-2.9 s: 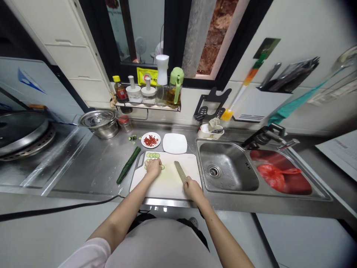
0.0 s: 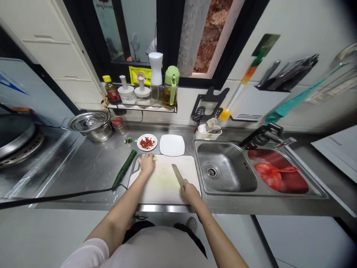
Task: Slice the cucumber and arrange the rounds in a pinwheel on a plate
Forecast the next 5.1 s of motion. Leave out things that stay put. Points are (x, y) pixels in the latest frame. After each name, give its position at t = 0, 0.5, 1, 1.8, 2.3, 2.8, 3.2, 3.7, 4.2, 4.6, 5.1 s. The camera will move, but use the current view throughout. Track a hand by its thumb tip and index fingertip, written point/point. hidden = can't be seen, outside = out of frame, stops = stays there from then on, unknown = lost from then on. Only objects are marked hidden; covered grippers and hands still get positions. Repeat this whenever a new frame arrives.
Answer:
kitchen knife: (179, 177) (179, 176) (172, 182) (167, 182) (166, 182) (167, 182) (166, 181) (166, 180) (168, 182) (171, 185) (183, 179)
cucumber slice: (155, 159) (157, 167) (159, 172) stops
left hand: (153, 160)/(154, 157) (154, 165)/(156, 164) (154, 169)/(157, 169) (154, 169)/(157, 168) (155, 169)/(157, 168) (155, 169)/(157, 168) (155, 169)/(157, 168) (155, 169)/(157, 168) (155, 169)/(157, 168) (155, 169)/(157, 168) (158, 172)/(158, 171)
right hand: (184, 187)/(183, 185) (184, 186)/(183, 185) (179, 189)/(177, 186) (177, 192)/(172, 186) (175, 191)/(170, 186) (177, 192)/(172, 185) (175, 190)/(170, 184) (176, 191)/(171, 185) (180, 194)/(173, 187) (182, 199)/(177, 190) (189, 191)/(187, 185)

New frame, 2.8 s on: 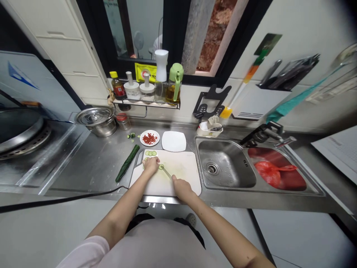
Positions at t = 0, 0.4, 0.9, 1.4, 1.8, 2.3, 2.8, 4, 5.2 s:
kitchen knife: (169, 175) (168, 174) (168, 174) (170, 175) (173, 178) (184, 173) stops
cucumber slice: (154, 153) (154, 153) (154, 153) (154, 153) (154, 153) (154, 153) (154, 153) (154, 153) (162, 170)
left hand: (157, 163)/(159, 162) (158, 163)/(159, 162) (157, 163)/(159, 162) (158, 163)/(159, 162) (158, 163)/(159, 163) (160, 166)/(161, 165) (158, 171)/(160, 169) (152, 158)/(151, 153) (158, 168)/(162, 168)
right hand: (179, 184)/(173, 179) (177, 183)/(172, 177) (178, 184)/(172, 178) (181, 186)/(175, 180) (183, 191)/(178, 184) (190, 184)/(188, 179) (188, 184)/(186, 178) (187, 184)/(185, 179) (190, 183)/(186, 178)

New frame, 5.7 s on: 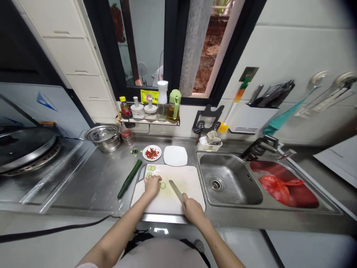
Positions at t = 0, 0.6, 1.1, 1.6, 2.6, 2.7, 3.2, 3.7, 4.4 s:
kitchen knife: (178, 193) (171, 195) (171, 194) (171, 194) (171, 195) (171, 194) (172, 196) (170, 195) (176, 201)
right hand: (187, 204)/(184, 199) (181, 205)/(177, 201) (180, 205)/(176, 200) (180, 205)/(175, 199) (180, 205)/(175, 199) (180, 205)/(175, 199) (181, 207)/(177, 201) (180, 206)/(175, 199) (185, 212)/(182, 206)

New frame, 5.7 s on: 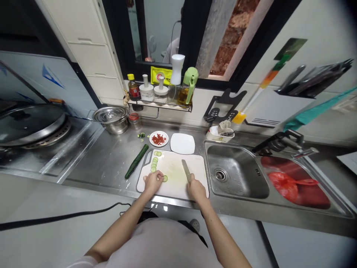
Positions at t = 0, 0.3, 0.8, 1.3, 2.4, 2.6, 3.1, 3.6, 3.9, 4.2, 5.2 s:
kitchen knife: (187, 172) (187, 172) (187, 172) (187, 172) (187, 172) (187, 172) (185, 172) (178, 180) stops
cucumber slice: (165, 179) (155, 173) (152, 172) (152, 172) hidden hidden hidden hidden hidden hidden hidden
cucumber slice: (159, 154) (159, 154) (159, 154) (159, 154) (160, 153) (160, 153) (170, 169) stops
left hand: (162, 177)/(163, 177) (153, 173)/(153, 172) (149, 172)/(150, 171) (150, 171)/(150, 168) (159, 154)/(159, 152) (159, 154)/(159, 152) (167, 168)/(168, 166) stops
right hand: (191, 184)/(190, 178) (191, 183)/(190, 177) (191, 183)/(190, 178) (191, 184)/(190, 177) (192, 184)/(190, 178) (192, 184)/(190, 178) (192, 184)/(189, 178) (186, 190)/(182, 182) (185, 190)/(181, 184) stops

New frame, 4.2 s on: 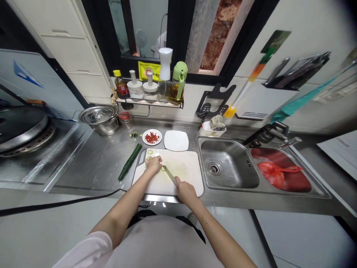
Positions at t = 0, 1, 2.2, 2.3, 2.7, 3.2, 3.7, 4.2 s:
kitchen knife: (172, 177) (171, 177) (171, 177) (171, 177) (173, 179) (176, 183) (181, 171) (181, 169)
left hand: (161, 165)/(161, 162) (161, 165)/(161, 162) (161, 166)/(161, 162) (161, 166)/(161, 162) (160, 166)/(161, 162) (160, 169)/(162, 164) (164, 169)/(163, 167) (160, 173)/(161, 172)
right hand: (181, 187)/(176, 181) (181, 188)/(176, 182) (180, 190)/(176, 183) (180, 188)/(175, 182) (182, 191)/(178, 185) (185, 193)/(181, 188) (186, 182)/(184, 177) (186, 180)/(185, 176)

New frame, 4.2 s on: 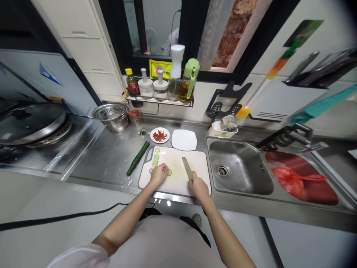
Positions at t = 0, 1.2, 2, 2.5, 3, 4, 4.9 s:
kitchen knife: (188, 169) (187, 168) (187, 168) (187, 169) (180, 175) stops
cucumber slice: (157, 150) (157, 150) (158, 150) (172, 166) stops
left hand: (167, 171)/(167, 170) (156, 155)/(155, 152) (157, 150)/(158, 149) (170, 165)/(170, 162) stops
right hand: (193, 180)/(192, 176) (192, 180)/(191, 177) (192, 181)/(191, 176) (192, 181)/(190, 176) (187, 186)/(184, 182) stops

